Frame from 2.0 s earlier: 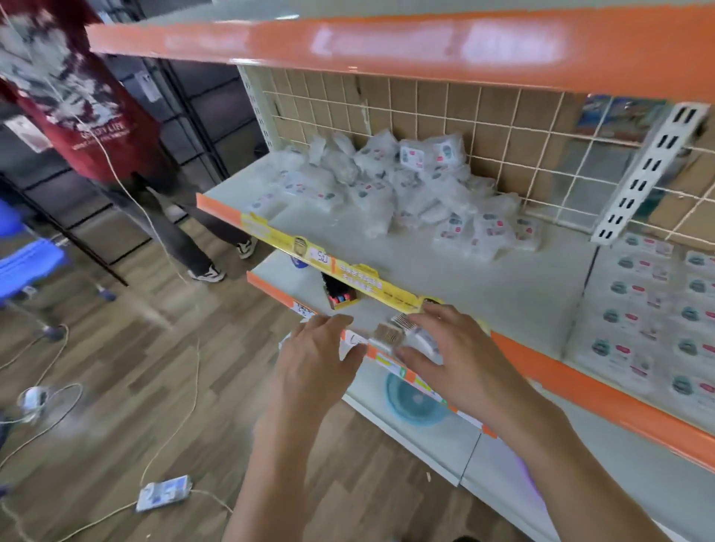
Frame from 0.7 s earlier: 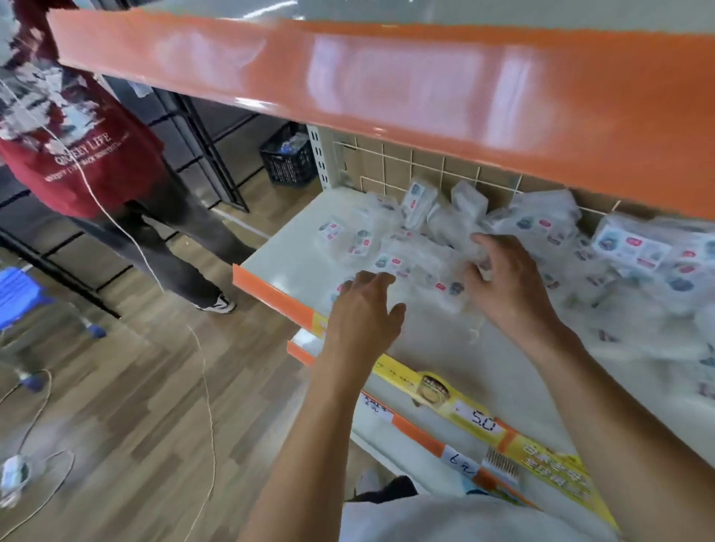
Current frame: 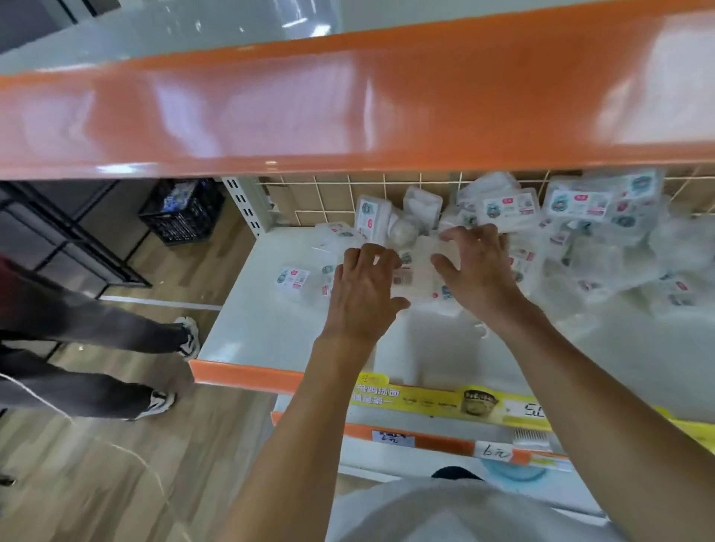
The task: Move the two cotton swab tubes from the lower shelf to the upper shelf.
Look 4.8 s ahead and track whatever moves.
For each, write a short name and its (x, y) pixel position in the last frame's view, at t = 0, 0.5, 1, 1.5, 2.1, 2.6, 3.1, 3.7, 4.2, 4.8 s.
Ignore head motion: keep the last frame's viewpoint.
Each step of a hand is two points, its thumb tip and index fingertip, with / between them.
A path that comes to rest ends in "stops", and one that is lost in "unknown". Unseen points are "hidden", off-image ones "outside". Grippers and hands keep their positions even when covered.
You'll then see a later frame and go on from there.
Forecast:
clear cotton swab tube: (378, 272) (374, 282) (375, 289) (480, 306) outside outside outside outside outside outside
clear cotton swab tube: (436, 253) (440, 258) (459, 300) (577, 325) outside hidden hidden hidden hidden outside
left hand: (407, 299)/(395, 262) (382, 286)/(373, 277) (378, 278)/(386, 285) (491, 296)/(476, 296) outside outside unknown
right hand: (435, 258)/(446, 237) (437, 262)/(457, 243) (458, 259)/(440, 263) (559, 317)/(564, 299) outside unknown

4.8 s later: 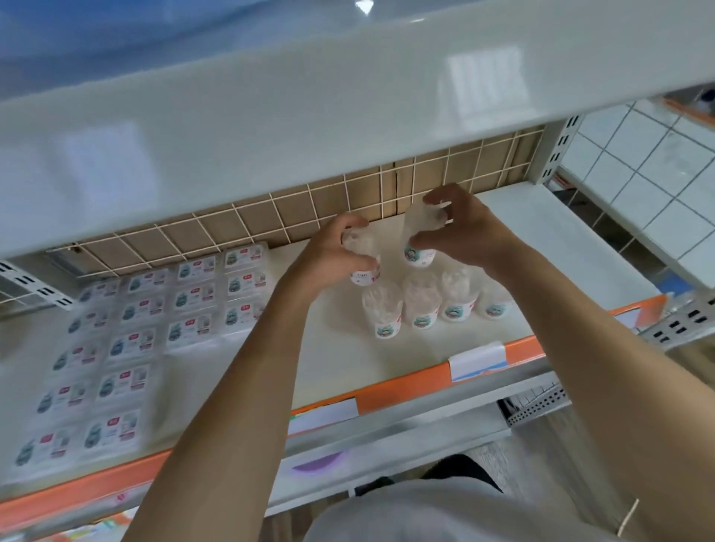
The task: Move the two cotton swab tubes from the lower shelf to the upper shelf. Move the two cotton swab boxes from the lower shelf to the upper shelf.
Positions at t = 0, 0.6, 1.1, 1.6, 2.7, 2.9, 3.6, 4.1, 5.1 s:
clear cotton swab tube: (361, 255) (361, 265) (373, 268) (375, 272) stops
clear cotton swab tube: (422, 235) (418, 259) (416, 263) (416, 267) (409, 269) (409, 269) hidden hidden hidden
left hand: (376, 267)/(367, 225) (357, 246)/(362, 240) (370, 256)/(373, 251) (371, 260)/(374, 257) (242, 391)/(231, 370) (134, 491)/(120, 463) outside outside outside
right hand: (412, 243)/(423, 202) (398, 246)/(402, 232) (403, 247)/(398, 246) (402, 249)/(398, 249) (278, 375)/(267, 331) (174, 470)/(163, 415) outside outside outside

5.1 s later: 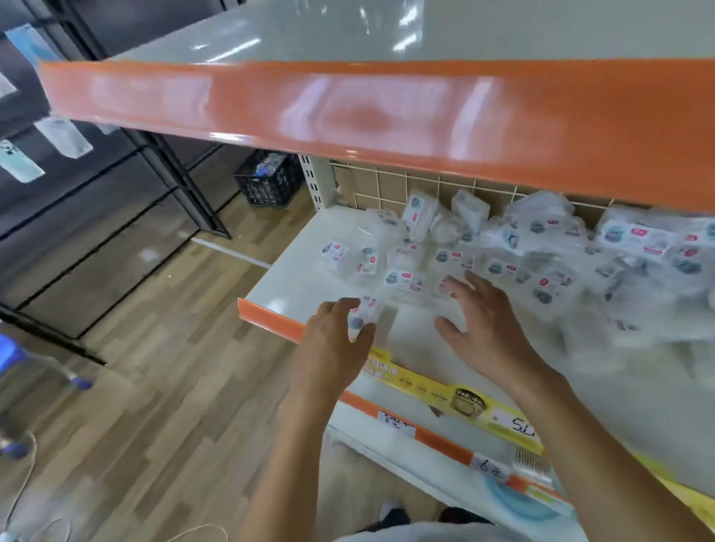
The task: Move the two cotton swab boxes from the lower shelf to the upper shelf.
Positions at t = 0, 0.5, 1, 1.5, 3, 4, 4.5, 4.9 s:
clear cotton swab box: (363, 314) (374, 313) (382, 316) (430, 305) outside outside outside outside
clear cotton swab box: (449, 288) (449, 301) (457, 326) (513, 329) hidden hidden hidden hidden
left hand: (371, 321)/(359, 296) (379, 331)/(358, 295) (371, 321)/(371, 285) (414, 315)/(418, 285) outside outside outside outside
right hand: (438, 318)/(447, 281) (446, 309)/(465, 299) (450, 313)/(477, 295) (530, 329)/(545, 316) unknown

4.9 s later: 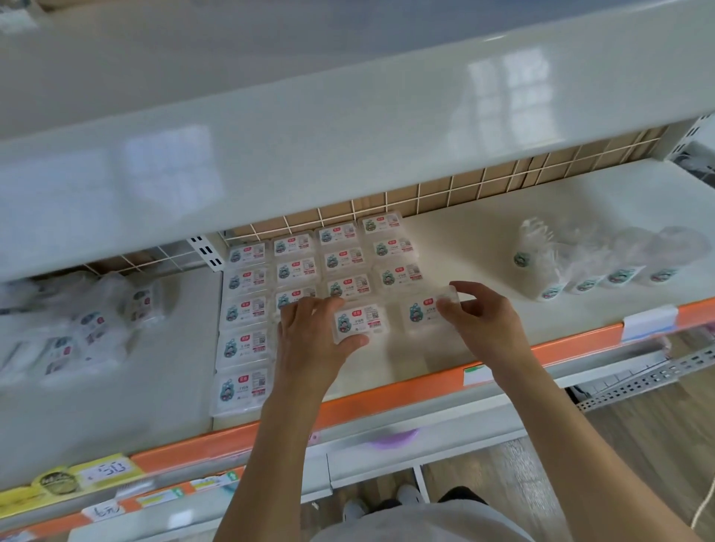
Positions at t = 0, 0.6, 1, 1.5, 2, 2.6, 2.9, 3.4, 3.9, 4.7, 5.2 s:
clear cotton swab box: (428, 310) (412, 305) (406, 305) (409, 299) (411, 294) stops
left hand: (364, 331)/(339, 295) (361, 332)/(339, 296) (362, 328)/(340, 295) (316, 356)/(300, 333) (132, 462)/(111, 434) outside outside outside outside outside outside
right hand: (442, 297)/(449, 283) (430, 290)/(440, 285) (423, 295)/(432, 293) (351, 327)/(364, 304) (146, 447)/(160, 392) outside outside outside outside outside outside

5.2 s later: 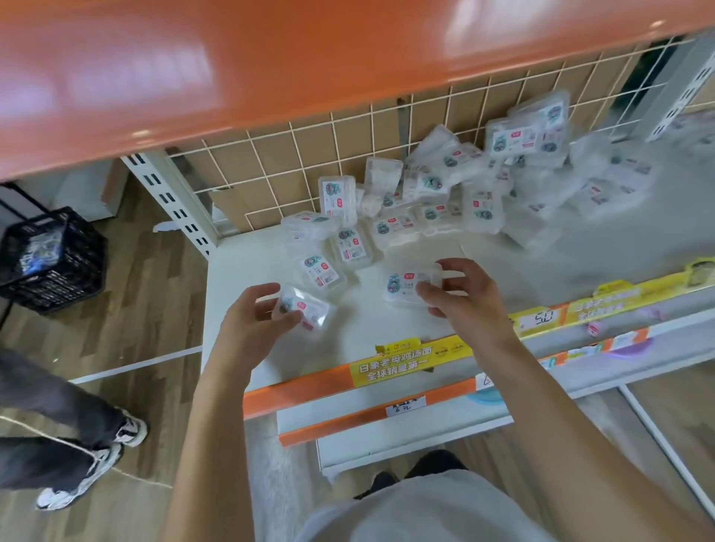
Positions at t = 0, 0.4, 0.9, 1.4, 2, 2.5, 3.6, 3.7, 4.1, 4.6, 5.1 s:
clear cotton swab box: (303, 310) (309, 318) (405, 276) (602, 271) outside outside outside outside outside outside outside
clear cotton swab box: (411, 285) (413, 287) (513, 288) outside outside outside outside outside outside outside outside
left hand: (300, 310)/(284, 288) (302, 316)/(301, 302) (383, 278)/(381, 254) (571, 267)/(572, 243) outside outside outside outside outside outside outside
right hand: (418, 286)/(433, 268) (422, 289)/(435, 268) (526, 294)/(543, 269) outside outside outside outside outside outside outside outside

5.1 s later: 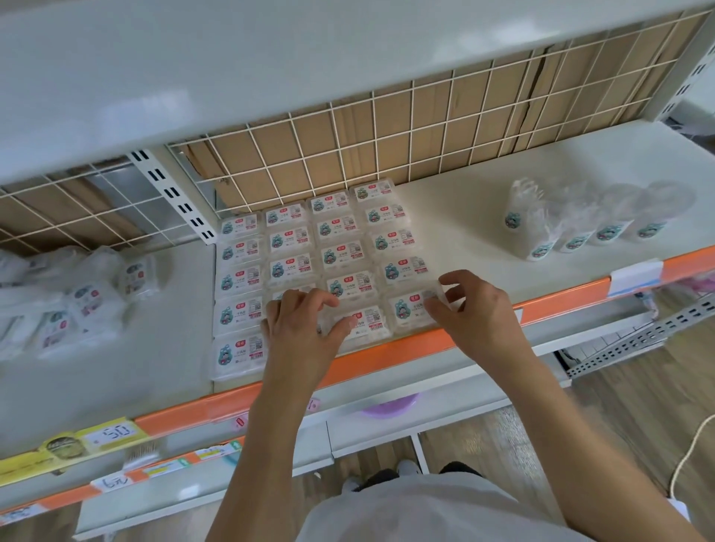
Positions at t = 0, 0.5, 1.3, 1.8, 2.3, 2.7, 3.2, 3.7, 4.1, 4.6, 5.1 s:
clear cotton swab box: (360, 324) (360, 326) (307, 356) hidden hidden hidden hidden hidden hidden hidden hidden
clear cotton swab box: (417, 307) (413, 310) (349, 347) hidden hidden hidden hidden hidden hidden hidden hidden
left hand: (353, 319)/(334, 305) (342, 315)/(328, 301) (95, 464)/(77, 436) outside outside outside outside outside outside outside outside
right hand: (429, 296)/(440, 280) (422, 300)/(438, 282) (132, 445)/(136, 386) outside outside outside outside outside outside outside outside

